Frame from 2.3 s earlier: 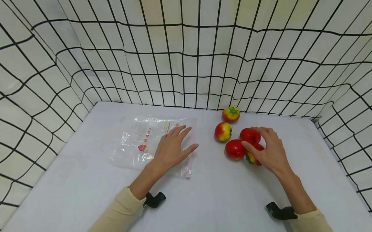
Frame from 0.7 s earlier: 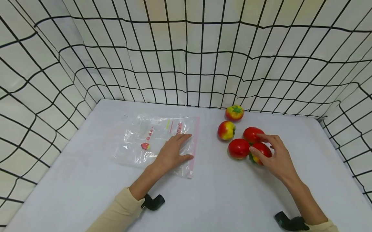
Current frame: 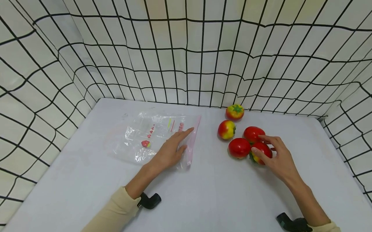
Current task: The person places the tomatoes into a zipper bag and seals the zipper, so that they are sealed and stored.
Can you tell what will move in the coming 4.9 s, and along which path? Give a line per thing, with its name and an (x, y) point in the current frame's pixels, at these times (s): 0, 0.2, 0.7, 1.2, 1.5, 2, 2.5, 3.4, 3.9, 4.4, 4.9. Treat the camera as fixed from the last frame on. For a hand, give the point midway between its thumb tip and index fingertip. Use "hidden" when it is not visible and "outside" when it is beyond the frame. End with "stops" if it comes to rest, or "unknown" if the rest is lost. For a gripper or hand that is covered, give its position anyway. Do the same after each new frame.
clear zipper bag: (157, 140) (157, 140) (157, 139) (158, 138) (158, 135) (158, 131) (161, 131) stops
red and yellow tomato: (260, 153) (260, 153) (260, 153) (260, 153) (260, 153) (260, 153) (261, 153) (262, 153) (262, 147) (256, 142) (252, 138)
right hand: (248, 144) (248, 144) (251, 144) (251, 145) (250, 144) (249, 144) (250, 147) (252, 153) (253, 146) (248, 141) (245, 137)

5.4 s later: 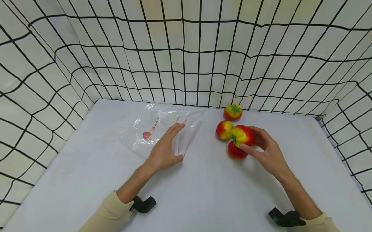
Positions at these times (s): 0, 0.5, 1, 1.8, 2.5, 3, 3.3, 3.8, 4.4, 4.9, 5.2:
red and yellow tomato: (243, 137) (234, 134) (225, 132) (212, 130) (202, 127) (199, 127) (200, 129) (200, 131) (197, 131) (195, 132) (193, 131)
right hand: (237, 136) (229, 135) (219, 134) (207, 130) (198, 127) (195, 127) (196, 127) (196, 130) (192, 131) (191, 132) (189, 132)

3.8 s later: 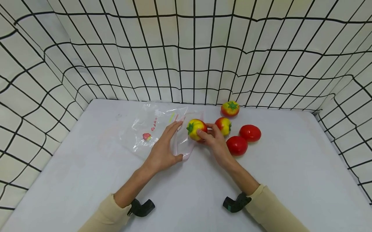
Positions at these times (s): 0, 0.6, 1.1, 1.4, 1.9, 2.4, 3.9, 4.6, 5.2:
red and yellow tomato: (197, 130) (194, 130) (192, 131) (190, 130) (189, 130) (187, 129) stops
right hand: (193, 128) (189, 130) (188, 131) (186, 131) (183, 129) (181, 129) (207, 128) (219, 130) (226, 132)

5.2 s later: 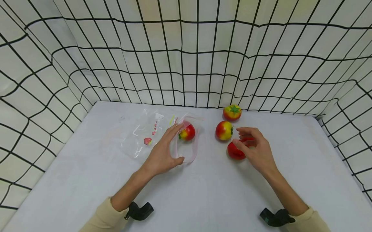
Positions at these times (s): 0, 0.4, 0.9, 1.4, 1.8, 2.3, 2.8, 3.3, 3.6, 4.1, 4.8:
red tomato: (236, 150) (236, 150) (236, 150) (236, 150) (237, 149) (235, 150) (231, 151) (230, 151) (230, 150) (225, 151) (218, 149)
right hand: (228, 135) (231, 136) (235, 138) (235, 142) (234, 145) (231, 148) (227, 151) (225, 152) (224, 151) (219, 151) (212, 150)

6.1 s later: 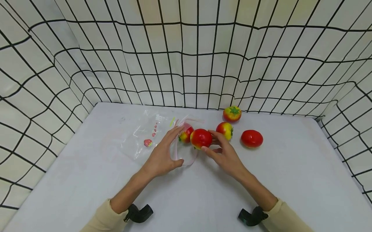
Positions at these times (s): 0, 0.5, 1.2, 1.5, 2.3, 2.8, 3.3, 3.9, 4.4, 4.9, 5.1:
red and yellow tomato: (185, 134) (185, 134) (185, 134) (182, 130) (175, 131) (174, 131) (172, 130) (172, 130) (171, 129) stops
red tomato: (201, 139) (197, 138) (193, 137) (193, 137) (191, 136) (191, 135) (190, 134) stops
right hand: (198, 140) (193, 139) (190, 138) (189, 139) (187, 138) (189, 137) (188, 137) (187, 136) (187, 135) (188, 135) (191, 134)

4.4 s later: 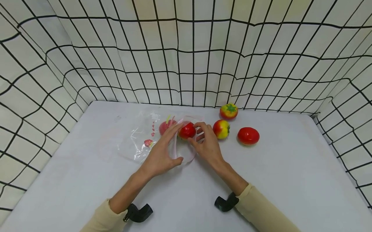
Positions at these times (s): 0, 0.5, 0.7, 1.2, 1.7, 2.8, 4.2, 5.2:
red and yellow tomato: (221, 129) (221, 129) (221, 129) (221, 129) (221, 129) (221, 129) (218, 134) (212, 136)
right hand: (184, 133) (184, 133) (188, 132) (200, 130) (212, 127) (217, 127) (210, 134) (206, 136)

